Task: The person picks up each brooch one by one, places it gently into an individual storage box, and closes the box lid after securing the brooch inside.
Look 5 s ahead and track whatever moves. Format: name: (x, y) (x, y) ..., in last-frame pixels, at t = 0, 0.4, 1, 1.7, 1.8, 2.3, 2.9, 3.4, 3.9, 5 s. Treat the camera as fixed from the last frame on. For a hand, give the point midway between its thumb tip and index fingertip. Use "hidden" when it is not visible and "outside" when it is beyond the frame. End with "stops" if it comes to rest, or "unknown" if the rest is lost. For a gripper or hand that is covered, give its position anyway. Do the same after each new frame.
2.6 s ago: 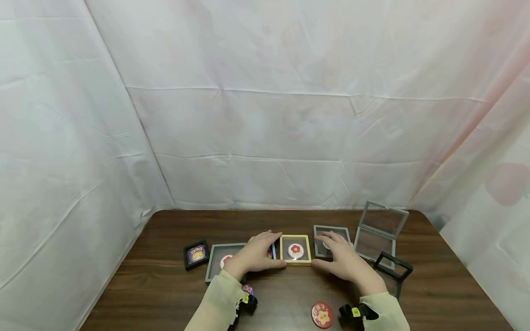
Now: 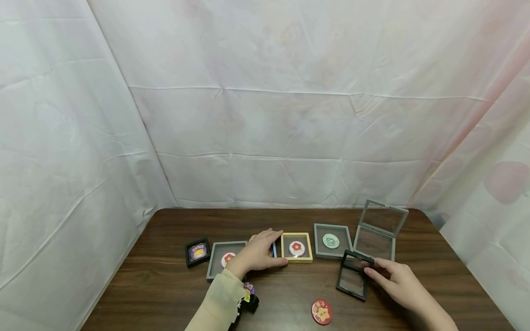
black hinged display box: (353, 279) (345, 276) stops
red brooch with yellow star: (321, 312) (321, 312) (321, 312) (321, 312) (321, 312) (321, 312) (321, 312) (321, 312) (319, 304) (318, 285)
left hand: (284, 248) (285, 248) (283, 246) (279, 242) (278, 244) (297, 278) (321, 308) (322, 318) (320, 310) (322, 292)

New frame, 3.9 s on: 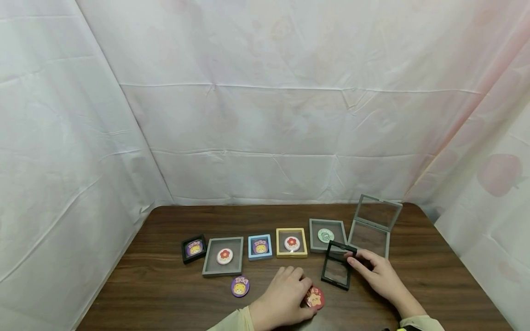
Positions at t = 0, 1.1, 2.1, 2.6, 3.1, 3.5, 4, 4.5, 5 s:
red brooch with yellow star: (314, 298) (312, 280) (328, 267) (333, 271) (336, 270) (337, 270) (337, 269) (337, 270) (332, 271)
left hand: (314, 304) (316, 286) (332, 272) (335, 275) (335, 272) (334, 272) (333, 270) (321, 254) (321, 252)

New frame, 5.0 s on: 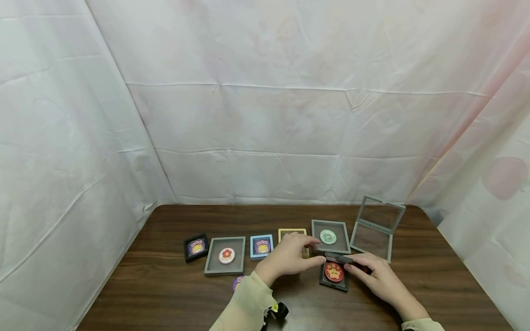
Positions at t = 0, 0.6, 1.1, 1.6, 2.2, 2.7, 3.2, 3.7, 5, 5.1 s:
left hand: (323, 253) (322, 262) (322, 268) (323, 267) (324, 274) stops
right hand: (344, 266) (338, 269) (336, 272) (334, 278) stops

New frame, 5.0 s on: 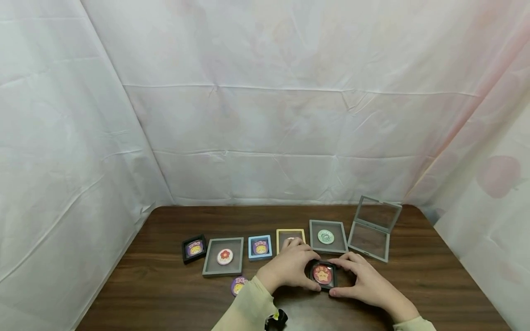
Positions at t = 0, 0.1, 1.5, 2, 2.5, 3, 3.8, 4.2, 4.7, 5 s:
black hinged display box: (323, 275) (323, 275) (290, 282) (281, 279) stops
red brooch with yellow star: (323, 275) (323, 275) (290, 281) (281, 278) stops
left hand: (321, 277) (321, 277) (284, 286) (275, 283) (276, 282) (273, 281) (273, 281) (274, 281) (266, 277) (246, 280)
right hand: (329, 279) (328, 279) (313, 283) (334, 255) (391, 236) (401, 224) (393, 223) (395, 227) (396, 230) (396, 231)

